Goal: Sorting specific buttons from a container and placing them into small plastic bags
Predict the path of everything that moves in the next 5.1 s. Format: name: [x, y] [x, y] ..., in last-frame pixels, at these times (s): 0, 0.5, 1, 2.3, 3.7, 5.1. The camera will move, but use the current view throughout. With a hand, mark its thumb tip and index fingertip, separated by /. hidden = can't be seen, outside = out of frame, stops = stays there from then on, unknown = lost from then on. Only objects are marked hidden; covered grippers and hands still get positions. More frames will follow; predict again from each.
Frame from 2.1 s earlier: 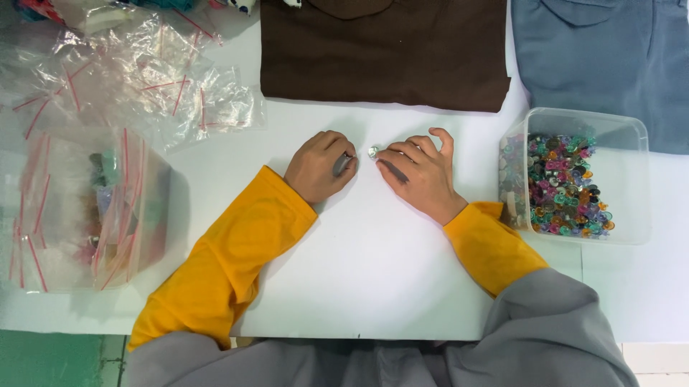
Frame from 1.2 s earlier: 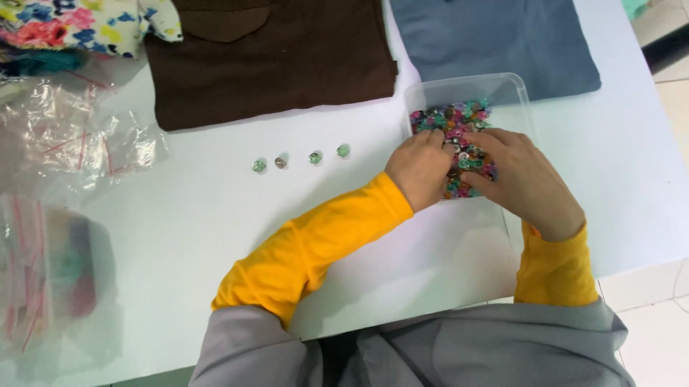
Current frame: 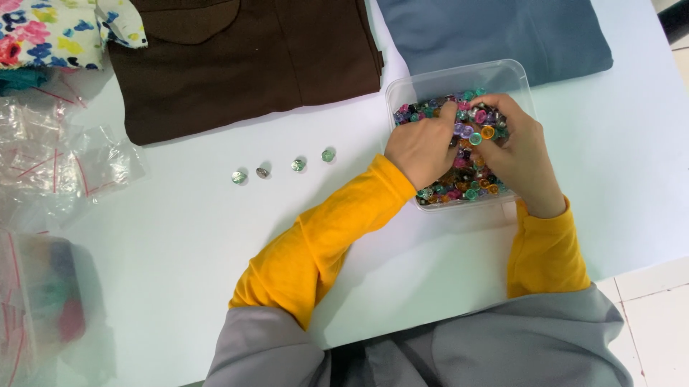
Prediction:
pale green shiny button: hidden hidden hidden hidden [461, 129] [296, 202]
pale green shiny button: hidden hidden hidden hidden [483, 113] [332, 204]
left hand: [453, 141]/[449, 112] [448, 117]/[454, 110] [447, 168]/[454, 124] [442, 175]/[445, 142] [460, 134]/[469, 132] [292, 209]/[282, 212]
right hand: [466, 131]/[470, 107] [481, 123]/[472, 107] [496, 117]/[481, 105] [489, 120]/[469, 105] [494, 117]/[487, 108] [321, 214]/[322, 216]

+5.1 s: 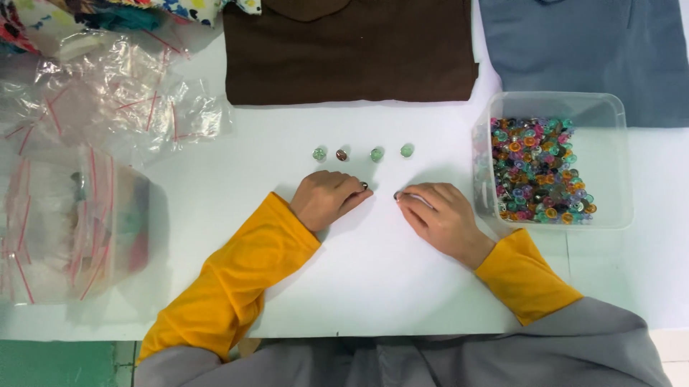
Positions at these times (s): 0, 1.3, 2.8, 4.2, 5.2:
pale green shiny button: [364, 186] [378, 166] stops
pale green shiny button: [397, 196] [406, 164] stops
left hand: [366, 191]/[356, 191] [381, 179]/[377, 171] [516, 144]/[507, 154] [508, 145]/[506, 153] [530, 143]/[544, 127]
right hand: [399, 200]/[400, 202] [407, 179]/[408, 172] [536, 161]/[533, 140] [539, 168]/[542, 138] [571, 149]/[571, 127]

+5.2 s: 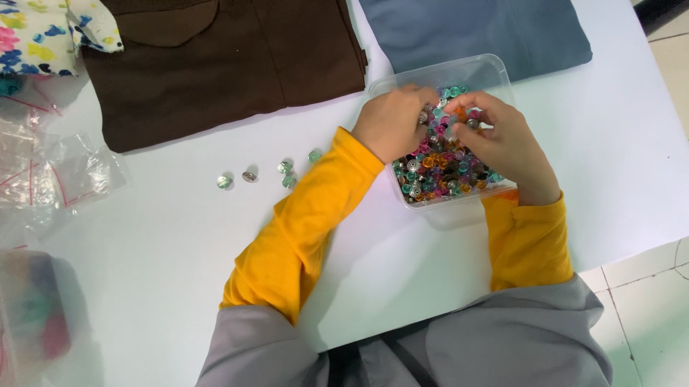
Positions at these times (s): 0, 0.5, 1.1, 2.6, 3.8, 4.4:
pale green shiny button: hidden hidden hidden [348, 133] [235, 202] [228, 199]
pale green shiny button: hidden hidden hidden [435, 132] [253, 188] [257, 183]
left hand: [425, 126]/[433, 108] [408, 133]/[407, 134] [434, 134]/[440, 123] [341, 144]/[345, 125] [225, 210]/[222, 208] [223, 210]/[213, 209]
right hand: [455, 128]/[450, 106] [443, 146]/[439, 130] [462, 121]/[450, 123] [438, 143]/[440, 128] [230, 197]/[232, 200] [242, 198]/[241, 200]

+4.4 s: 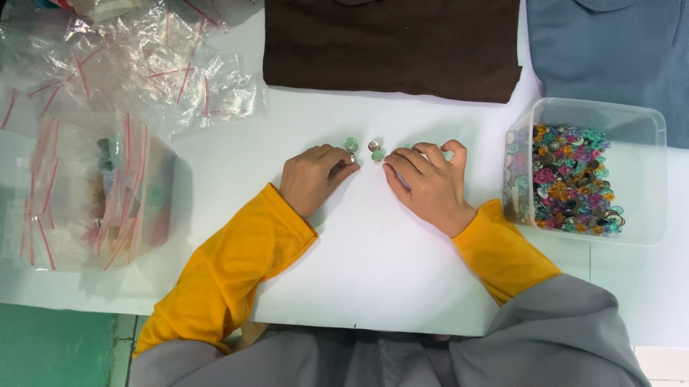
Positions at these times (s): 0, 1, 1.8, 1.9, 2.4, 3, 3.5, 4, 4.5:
left hand: [355, 165]/[347, 161] [544, 225]/[555, 171] [572, 192]/[595, 143] [551, 208]/[579, 161] [541, 160]/[556, 158] [525, 172]/[545, 155] [536, 167]/[546, 162] [520, 176]/[541, 169] [554, 171]/[593, 150]
right hand: [389, 160]/[389, 161] [569, 222]/[582, 157] [632, 147]/[627, 137] [625, 153]/[613, 148] [593, 165]/[597, 153] [603, 167]/[606, 145] [584, 175]/[584, 161] [622, 165]/[616, 157] [618, 164]/[617, 147]

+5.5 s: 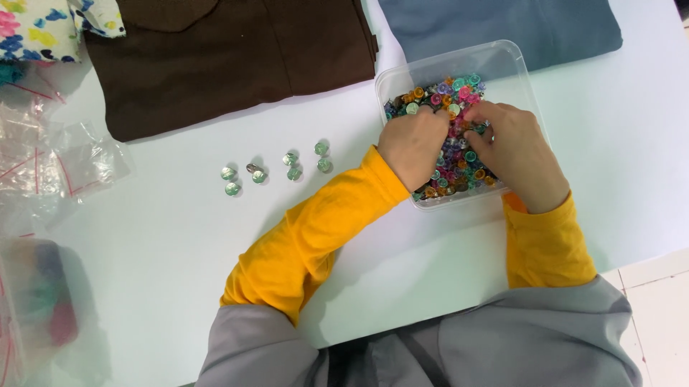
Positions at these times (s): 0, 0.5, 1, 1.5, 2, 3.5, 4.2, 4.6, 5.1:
silver-backed shiny button: hidden hidden hidden [438, 108] [185, 204] hidden hidden hidden hidden
silver-backed shiny button: hidden hidden hidden [500, 108] [229, 205] hidden hidden hidden hidden
small clear zip bag: hidden hidden hidden hidden hidden [79, 186] [57, 191] [114, 188] [132, 207]
left hand: [422, 150]/[438, 130] [452, 101]/[459, 115] [444, 101]/[450, 109] [436, 117]/[441, 109] [179, 207]/[177, 200] [86, 204]/[63, 191] [66, 199]/[50, 197] [140, 204]/[133, 200] [142, 215]/[141, 216]
right hand: [470, 136]/[464, 122] [469, 136]/[477, 127] [471, 125]/[468, 114] [504, 115]/[502, 114] [242, 205]/[229, 200] [112, 210]/[82, 189] [74, 188]/[62, 187] [123, 211]/[104, 140] [158, 210]/[160, 208]

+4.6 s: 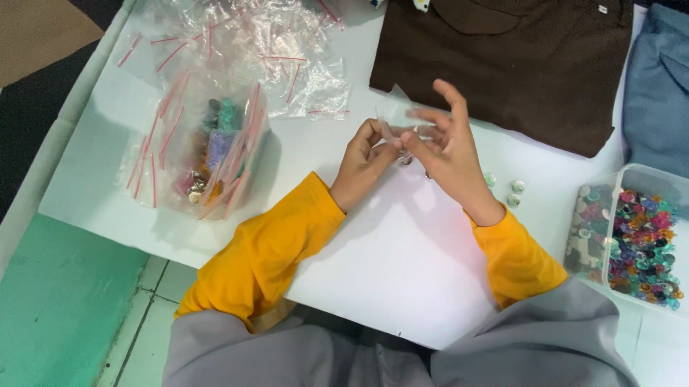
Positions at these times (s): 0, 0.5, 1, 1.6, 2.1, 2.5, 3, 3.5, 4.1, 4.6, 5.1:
silver-backed shiny button: hidden hidden hidden hidden hidden hidden hidden hidden [410, 158] [431, 143] [415, 149]
small clear zip bag: [401, 120] [408, 142] [416, 180] [417, 182] [409, 164] [416, 168] [417, 170] [418, 173] [402, 148] [404, 157] [418, 157]
left hand: [399, 142]/[392, 135] [402, 151]/[399, 151] [433, 201]/[439, 149] [432, 194]/[435, 146] [419, 175]/[424, 134] [426, 179]/[427, 135] [428, 184]/[429, 132] [429, 188]/[434, 141] [406, 156]/[409, 116] [409, 168]/[416, 125] [421, 175]/[421, 127]
right hand: [406, 141]/[439, 86] [436, 158]/[434, 157] [425, 176]/[428, 179] [431, 167]/[432, 171] [438, 161]/[442, 154] [433, 164]/[418, 162] [432, 183]/[416, 171] [425, 170]/[429, 178] [417, 161]/[414, 150] [433, 149]/[432, 135] [439, 159]/[423, 143]

